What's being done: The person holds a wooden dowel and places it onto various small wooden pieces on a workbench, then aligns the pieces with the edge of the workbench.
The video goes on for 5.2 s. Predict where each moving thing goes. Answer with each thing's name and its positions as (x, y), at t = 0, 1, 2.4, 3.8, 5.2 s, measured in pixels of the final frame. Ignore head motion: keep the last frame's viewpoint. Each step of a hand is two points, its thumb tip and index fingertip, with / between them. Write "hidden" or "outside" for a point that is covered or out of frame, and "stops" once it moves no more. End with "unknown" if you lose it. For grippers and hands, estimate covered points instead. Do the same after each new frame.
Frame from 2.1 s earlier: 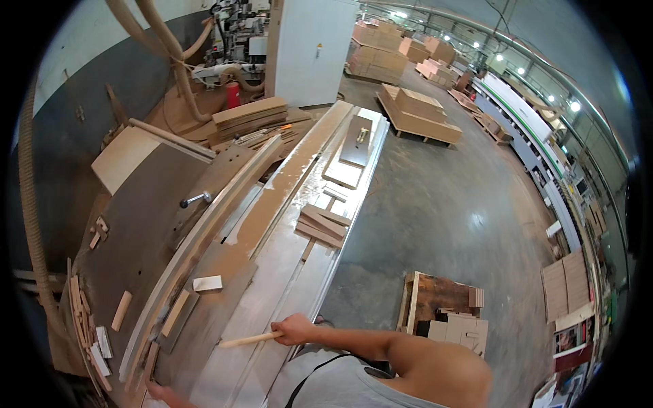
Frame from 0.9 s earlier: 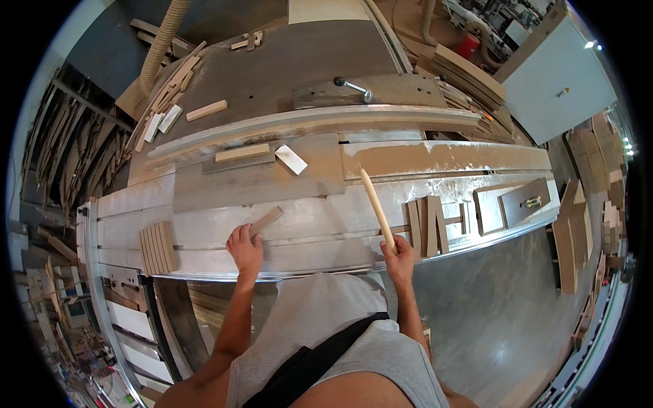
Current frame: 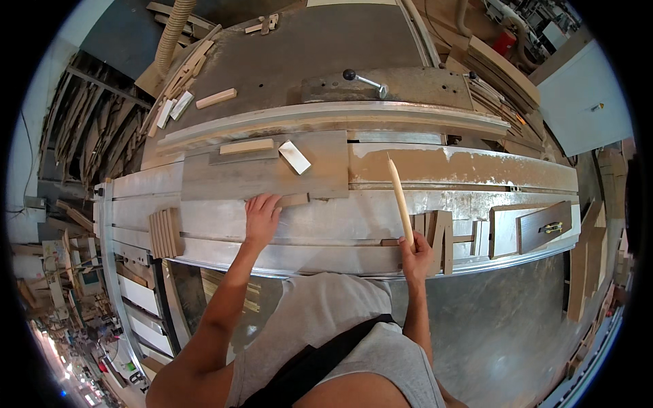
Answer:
pointed wooden push stick: (401, 202) (355, 173) (342, 160) (351, 161) (308, 129)
short brown wooden strip: (287, 201) (310, 138) (310, 138) (310, 138) (263, 140)
left hand: (277, 211)/(278, 197) (226, 230)/(213, 226) (220, 247)/(208, 250) stops
right hand: (403, 238)/(408, 233) (379, 204)/(381, 189) (370, 185)/(370, 168) (376, 186)/(377, 170) (338, 119)/(330, 113)

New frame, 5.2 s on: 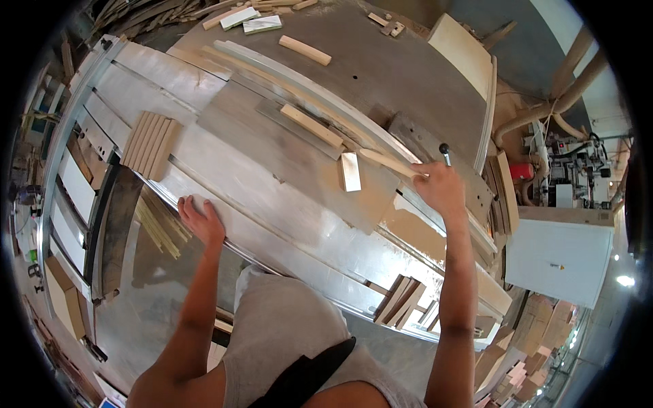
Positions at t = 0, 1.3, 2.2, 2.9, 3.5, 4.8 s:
pointed wooden push stick: (388, 162) (263, 164) (292, 207) (292, 204) (282, 201) (407, 264)
short brown wooden strip: (342, 138) (243, 80) (250, 81) (129, 113) (138, 136) (132, 136)
left hand: (205, 201)/(190, 195) (214, 201)/(193, 189) (244, 85)/(250, 76) (135, 129)/(133, 122) (142, 132)/(139, 133) (214, 169)/(200, 161)
right hand: (420, 179)/(415, 167) (282, 192)/(287, 177) (297, 235)/(309, 227) (299, 232)/(311, 223) (292, 231)/(302, 223) (394, 290)/(399, 288)

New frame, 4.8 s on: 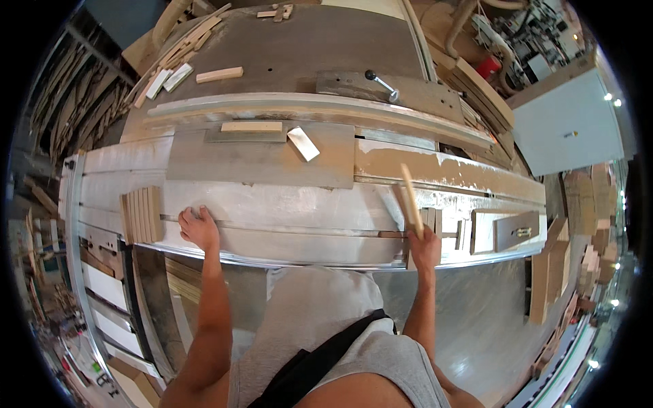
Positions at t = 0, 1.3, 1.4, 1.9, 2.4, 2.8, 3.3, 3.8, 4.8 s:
pointed wooden push stick: (411, 200) (357, 152) (358, 151) (350, 121) (341, 117) (327, 111) (311, 110) (286, 109) (208, 124)
short brown wooden strip: (413, 243) (316, 123) (316, 123) (306, 120) (296, 120) (286, 117) (268, 118) (247, 119) (179, 124)
left hand: (202, 207)/(188, 207) (204, 210)/(191, 209) (205, 212)/(192, 209) (208, 211)/(193, 207) (209, 209)/(193, 210) (211, 218)/(194, 215) (213, 218)/(197, 214) (211, 210)/(196, 209) (213, 207)/(198, 208)
right hand: (411, 231)/(418, 228) (381, 173)/(383, 161) (385, 173)/(385, 159) (384, 128)/(376, 117) (377, 112)/(365, 106) (363, 103)/(352, 100) (349, 100)/(340, 96) (318, 98)/(308, 94) (232, 126)/(228, 118)

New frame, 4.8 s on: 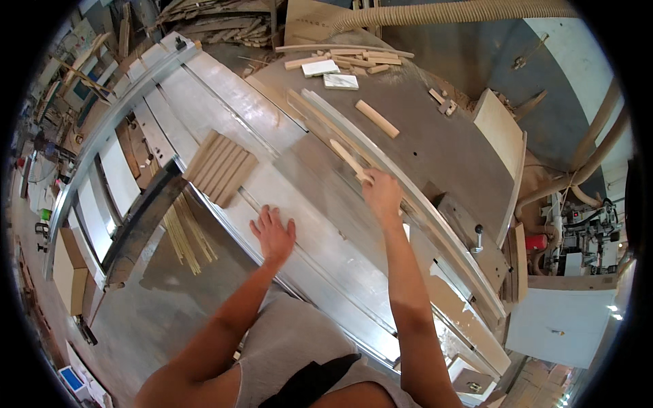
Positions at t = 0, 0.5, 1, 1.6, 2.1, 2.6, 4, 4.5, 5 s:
pointed wooden push stick: (350, 160) (346, 275) (346, 278) (346, 275) (390, 314) (414, 314) (443, 259) (444, 254) (440, 246)
short brown wooden strip: (318, 129) (327, 139) (323, 138) (310, 214) (428, 265) (429, 245) (422, 234) (420, 230) (417, 223)
left hand: (290, 221)/(275, 209) (296, 176)/(289, 170) (306, 121)/(301, 122) (331, 185)/(329, 184) (413, 268)/(425, 261) (407, 257)/(419, 247) (273, 230)/(263, 221) stops
right hand: (368, 182)/(368, 172) (345, 306)/(355, 296) (342, 306)/(352, 302) (342, 302)/(349, 297) (376, 339)/(383, 334) (403, 339)/(411, 333) (460, 280)/(462, 272) (463, 272)/(462, 264) (461, 261)/(459, 253)

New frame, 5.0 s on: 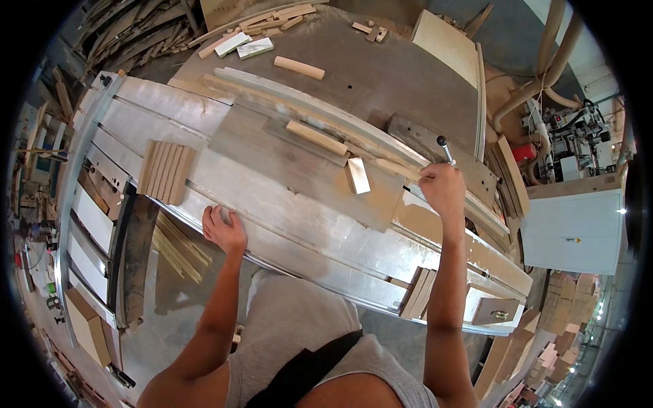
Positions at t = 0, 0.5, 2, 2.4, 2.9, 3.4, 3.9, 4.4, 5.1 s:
pointed wooden push stick: (399, 169) (397, 166) (288, 143) (316, 231) (317, 228) (321, 223) (322, 221) (322, 222) (317, 223)
short brown wooden strip: (359, 151) (349, 145) (252, 104) (252, 104) (260, 108) (210, 111) (144, 156) (147, 156) (147, 167)
left hand: (231, 213)/(218, 206) (231, 213)/(219, 207) (237, 210)/(222, 200) (250, 126)/(249, 106) (257, 111)/(259, 103) (212, 119)/(208, 114) (157, 162)/(146, 157) (160, 164)/(148, 159) (197, 175)/(184, 161)
right hand: (429, 179)/(424, 172) (428, 176)/(428, 170) (311, 171)/(314, 158) (326, 262)/(333, 253) (328, 255)/(337, 252) (332, 251)/(339, 249) (336, 248)/(338, 248) (335, 249)/(339, 249) (333, 253)/(334, 254)

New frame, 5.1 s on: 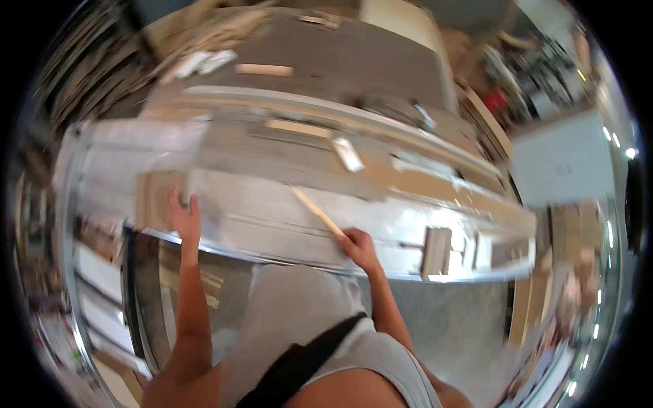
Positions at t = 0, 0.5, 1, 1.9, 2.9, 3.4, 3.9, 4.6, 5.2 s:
pointed wooden push stick: (318, 212) (444, 229) (417, 229) (394, 164) (398, 174) (395, 162) (392, 138) (379, 133) (334, 120)
short brown wooden strip: (428, 252) (431, 252) (431, 241) (405, 152) (405, 152) (405, 152) (358, 150) (338, 125) (276, 106)
left hand: (191, 198)/(174, 188) (229, 213)/(214, 209) (225, 213)/(216, 211) (226, 213)/(221, 215) (226, 214)/(221, 216) (226, 214)/(220, 216) (226, 214)/(221, 215) (229, 215)/(222, 216) (234, 217)/(223, 217)
right hand: (341, 236)/(342, 237) (431, 254)/(435, 257) (420, 258)/(427, 254) (405, 190)/(408, 179) (417, 198)/(416, 186) (419, 184)/(416, 173) (425, 140)/(416, 132) (411, 133)/(404, 125) (365, 118)/(360, 111)

